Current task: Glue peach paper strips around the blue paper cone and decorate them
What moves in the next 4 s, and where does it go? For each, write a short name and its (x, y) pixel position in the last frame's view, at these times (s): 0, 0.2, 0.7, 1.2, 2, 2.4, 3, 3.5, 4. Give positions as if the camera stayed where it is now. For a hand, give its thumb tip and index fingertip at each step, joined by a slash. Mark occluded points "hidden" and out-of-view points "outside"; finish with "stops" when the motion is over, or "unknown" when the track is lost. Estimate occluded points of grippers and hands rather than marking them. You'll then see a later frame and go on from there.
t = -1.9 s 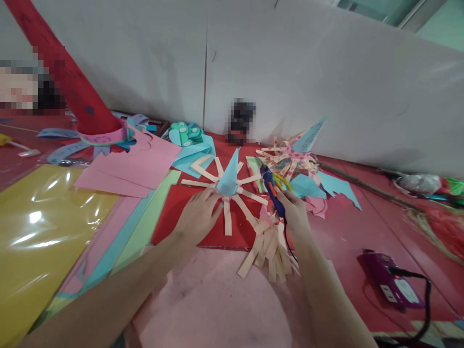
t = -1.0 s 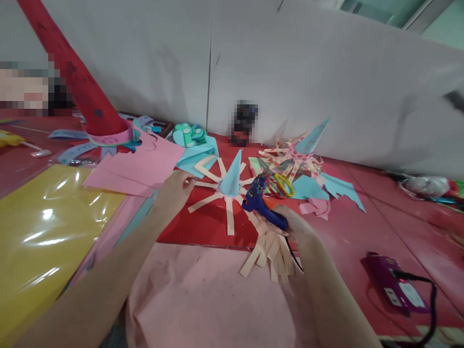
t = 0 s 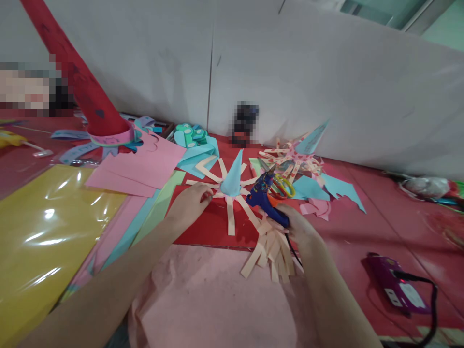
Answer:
blue hot glue gun: (265, 202) (267, 199) (272, 196) stops
left hand: (209, 196)/(215, 195) (213, 193)/(218, 190) (248, 234)/(252, 217) (245, 231)/(250, 215) (241, 224)/(240, 206) (243, 227)/(243, 207) (244, 230)/(239, 208) stops
right hand: (271, 205)/(265, 216) (273, 201)/(268, 211) (276, 196)/(273, 205) (276, 195)/(269, 204) (281, 193)/(275, 198) (280, 193)/(275, 199) stops

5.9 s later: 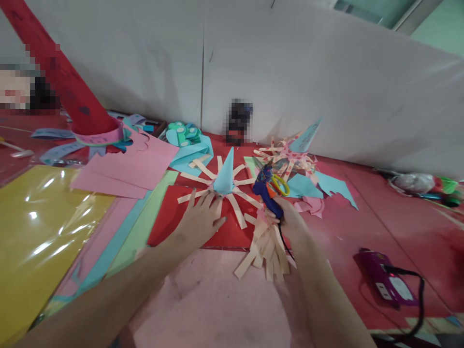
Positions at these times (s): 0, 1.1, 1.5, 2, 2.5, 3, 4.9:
blue paper cone with peach strips: (225, 180) (233, 185) (225, 186) stops
blue hot glue gun: (265, 192) (284, 191) (282, 189) (279, 189) (278, 189) (277, 190) (270, 191)
left hand: (223, 214)/(222, 198) (206, 190)/(215, 191) (177, 191)/(190, 174) (224, 207)/(228, 197) (222, 211)/(223, 205) (224, 209)/(220, 208) (221, 203)/(223, 201)
right hand: (270, 195)/(263, 201) (285, 186)/(283, 190) (284, 186)/(282, 192) (281, 189)/(281, 192) (280, 187)/(279, 190) (278, 187)/(278, 191) (274, 187)/(273, 195)

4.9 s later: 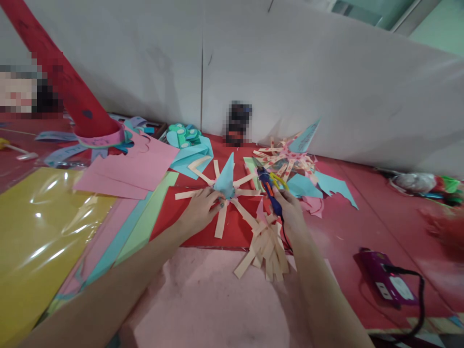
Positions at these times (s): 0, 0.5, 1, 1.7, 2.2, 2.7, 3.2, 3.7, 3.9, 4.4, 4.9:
blue hot glue gun: (270, 191) hidden hidden (254, 193) (254, 193) (253, 193) stops

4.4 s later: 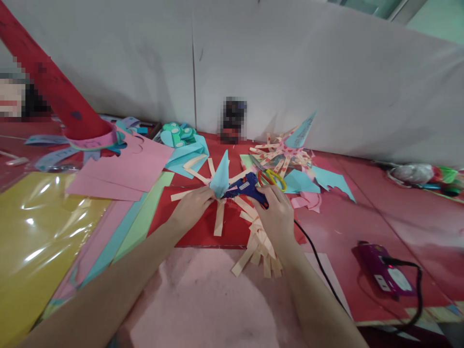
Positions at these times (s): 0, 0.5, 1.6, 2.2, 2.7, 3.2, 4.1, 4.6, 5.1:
blue hot glue gun: (247, 188) (244, 189) (264, 179) (262, 179) (259, 179) (258, 179) (256, 181) (255, 180) (310, 171)
left hand: (211, 198)/(215, 202) (211, 199)/(216, 202) (220, 200)/(220, 202) (222, 201)/(220, 201) (220, 202)/(222, 201) stops
right hand: (250, 196)/(254, 192) (248, 198)/(253, 194) (270, 184)/(273, 188) (268, 185)/(272, 188) (268, 186)/(272, 188) (267, 185)/(271, 189) (267, 186)/(272, 189) (266, 185)/(271, 189) (314, 175)/(316, 184)

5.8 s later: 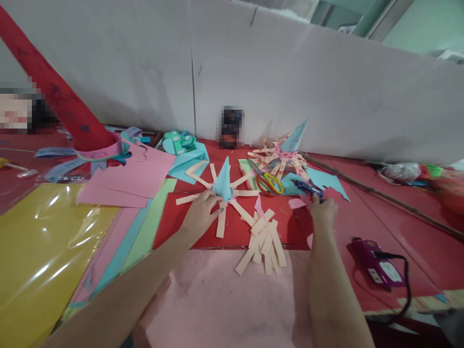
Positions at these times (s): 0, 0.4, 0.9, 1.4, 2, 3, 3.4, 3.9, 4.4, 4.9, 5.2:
blue hot glue gun: (310, 189) (306, 199) stops
left hand: (221, 206)/(223, 203) (215, 203)/(219, 201) (219, 211)/(219, 207) (219, 211)/(219, 204) (219, 211)/(218, 204) (216, 204)/(217, 207) (214, 199)/(215, 201) stops
right hand: (313, 192)/(313, 197) (296, 184)/(293, 187) (228, 203)/(231, 206) (230, 202)/(230, 206) (229, 200)/(230, 205) (228, 200)/(222, 206) (228, 200)/(223, 204) (226, 199)/(221, 200) (216, 206)/(216, 213) (223, 197)/(221, 203) (227, 195)/(224, 197)

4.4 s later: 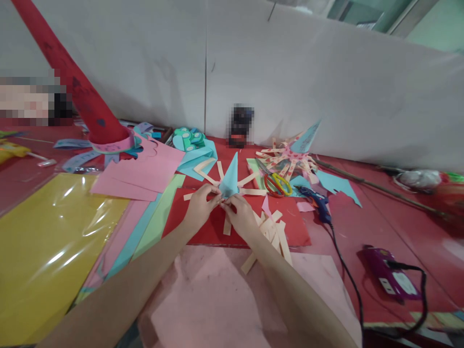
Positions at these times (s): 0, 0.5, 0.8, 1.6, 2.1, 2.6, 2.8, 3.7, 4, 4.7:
small pink paper piece: (225, 201) (231, 196) (230, 194) (232, 195) (231, 196) (230, 197) (229, 198) (215, 224) (265, 191) (272, 199)
left hand: (220, 194)/(220, 196) (221, 197)/(221, 197) (222, 195)/(221, 196) (224, 195)/(222, 196) (226, 199)/(225, 201) (224, 194)/(223, 196) (223, 195)/(223, 196) (219, 190)/(223, 197) (226, 200)/(229, 203) (225, 199)/(228, 202)
right hand: (223, 203)/(223, 210) (231, 194)/(228, 200) (235, 192)/(232, 195) (234, 192)/(233, 197) (235, 193)/(232, 198) (228, 197)/(229, 200) (227, 199)/(227, 202) (209, 220)/(212, 235) (259, 191)/(257, 194) (280, 199)/(275, 201)

